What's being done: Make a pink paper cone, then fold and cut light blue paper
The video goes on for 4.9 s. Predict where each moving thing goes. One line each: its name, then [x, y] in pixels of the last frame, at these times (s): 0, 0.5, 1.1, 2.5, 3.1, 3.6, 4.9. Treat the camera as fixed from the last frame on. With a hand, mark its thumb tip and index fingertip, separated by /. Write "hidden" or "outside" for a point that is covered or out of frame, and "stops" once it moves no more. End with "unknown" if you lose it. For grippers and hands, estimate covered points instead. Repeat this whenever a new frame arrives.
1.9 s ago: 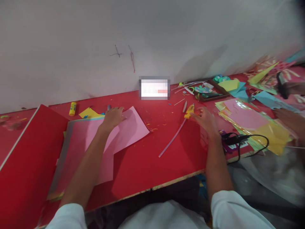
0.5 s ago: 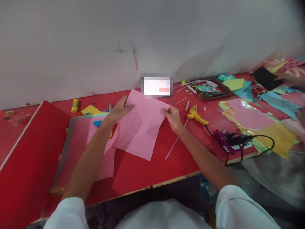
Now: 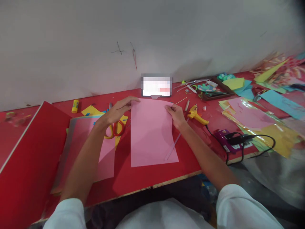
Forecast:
pink paper sheet: [152, 132] [154, 143] [154, 142] [153, 141] [156, 144] [141, 147] [157, 143]
left hand: [133, 106]/[140, 102] [136, 119]/[136, 121] [133, 115]/[142, 111] [139, 108]/[133, 114] [143, 108]/[137, 111] [142, 109]/[138, 103] [146, 109]/[146, 103]
right hand: [165, 106]/[165, 108] [159, 111]/[159, 113] [160, 110]/[159, 112] [157, 114]/[157, 115] [155, 118]/[147, 114] [148, 119]/[144, 118] [152, 115]/[157, 119]

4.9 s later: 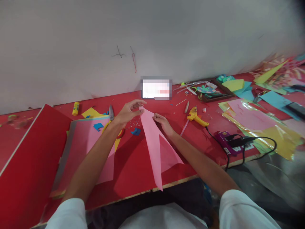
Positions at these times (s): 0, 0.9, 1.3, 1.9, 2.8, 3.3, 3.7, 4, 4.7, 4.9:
pink paper sheet: [157, 145] [157, 153] [157, 140] [159, 147] [167, 143] [160, 148] [160, 143] stops
left hand: [146, 111]/[145, 105] [148, 109]/[147, 102] [140, 106]/[139, 100] [142, 107]/[141, 102] [138, 118]/[143, 104] [141, 117]/[142, 108] [146, 114]/[146, 107] [149, 115]/[148, 107] [147, 112]/[147, 105] [147, 112]/[146, 105]
right hand: [151, 117]/[157, 121] [145, 125]/[145, 125] [152, 114]/[142, 113] [150, 120]/[142, 130] [151, 124]/[146, 127] [147, 122]/[141, 124] [150, 116]/[152, 120] [151, 116]/[154, 120] [151, 119]/[154, 121] [150, 121]/[151, 114]

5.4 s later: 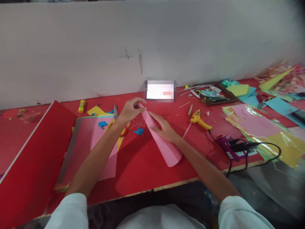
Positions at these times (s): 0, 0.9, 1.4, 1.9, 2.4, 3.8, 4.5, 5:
pink paper sheet: [162, 141] [162, 137] [157, 136] [164, 133] [162, 135] [135, 114] [140, 118] [141, 118]
left hand: [147, 110]/[146, 104] [150, 106]/[153, 110] [150, 101]/[150, 112] [146, 100]/[149, 107] [150, 102]/[152, 106] [111, 88]/[114, 99] [116, 88]/[119, 100] [121, 91]/[123, 102]
right hand: [150, 126]/[147, 113] [155, 121]/[148, 122] [150, 122]/[148, 112] [158, 117]/[153, 115] [157, 116]/[150, 120] [152, 124]/[149, 120] [147, 134]/[144, 123] unknown

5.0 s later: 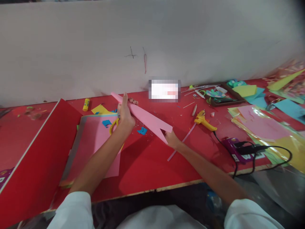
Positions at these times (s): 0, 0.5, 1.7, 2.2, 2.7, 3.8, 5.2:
pink paper sheet: [145, 118] [138, 112] [148, 115] [150, 115] [149, 115] [140, 114] [146, 119]
left hand: [126, 90]/[127, 101] [118, 86]/[119, 96] [132, 89]/[134, 95] [134, 90]/[131, 99] [134, 91]/[128, 97] [115, 88]/[116, 96] [129, 90]/[129, 102]

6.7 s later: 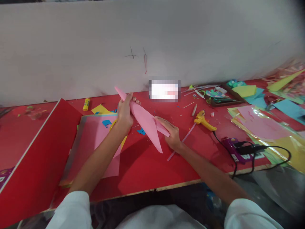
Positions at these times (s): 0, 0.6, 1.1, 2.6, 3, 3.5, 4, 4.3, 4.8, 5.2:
pink paper sheet: [143, 118] [145, 118] [144, 116] [158, 135] [158, 136] [157, 136] [154, 132] [145, 132] [143, 137] [143, 137]
yellow hot glue gun: [203, 120] [203, 120] [203, 120] [203, 120] [203, 120] [203, 120] [203, 120] [201, 119] [200, 118] [191, 112]
left hand: [133, 88]/[131, 97] [130, 90]/[128, 100] [127, 89]/[126, 98] [152, 102]/[152, 111] [156, 106]/[156, 111] [157, 108]/[160, 112] [153, 104]/[153, 108] [142, 102]/[145, 109] [144, 110]/[147, 112] [143, 110]/[146, 115]
right hand: [164, 129]/[156, 119] [155, 132]/[152, 124] [157, 131]/[154, 125] [156, 119]/[155, 119] [157, 119]/[154, 121] [156, 120]/[155, 122] [158, 118]/[153, 124] [197, 112]/[195, 112] [201, 125]/[203, 120] [191, 119]/[192, 114]

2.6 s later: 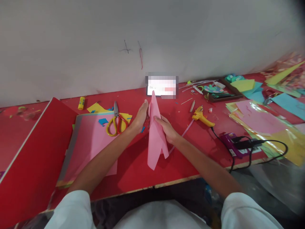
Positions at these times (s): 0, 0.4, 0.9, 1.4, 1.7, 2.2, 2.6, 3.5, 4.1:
pink paper sheet: [156, 132] [155, 134] [155, 134] [151, 130] [142, 130] [140, 135] [140, 135] [141, 136] hidden
yellow hot glue gun: [200, 116] [200, 116] [200, 116] [200, 116] [199, 115] [198, 114] [188, 108] [161, 111] [152, 116]
left hand: [148, 99]/[149, 108] [153, 103]/[153, 108] [154, 105]/[157, 109] [149, 101]/[150, 106] [138, 99]/[142, 107] [140, 107]/[144, 110] [140, 107]/[143, 113] [140, 107]/[143, 110] unknown
right hand: [153, 116]/[152, 116] [154, 116]/[152, 118] [153, 117]/[152, 120] [155, 115]/[151, 121] [194, 108]/[192, 108] [199, 121]/[201, 116] [189, 116]/[190, 110] [155, 116]/[156, 115] [146, 122]/[151, 119]

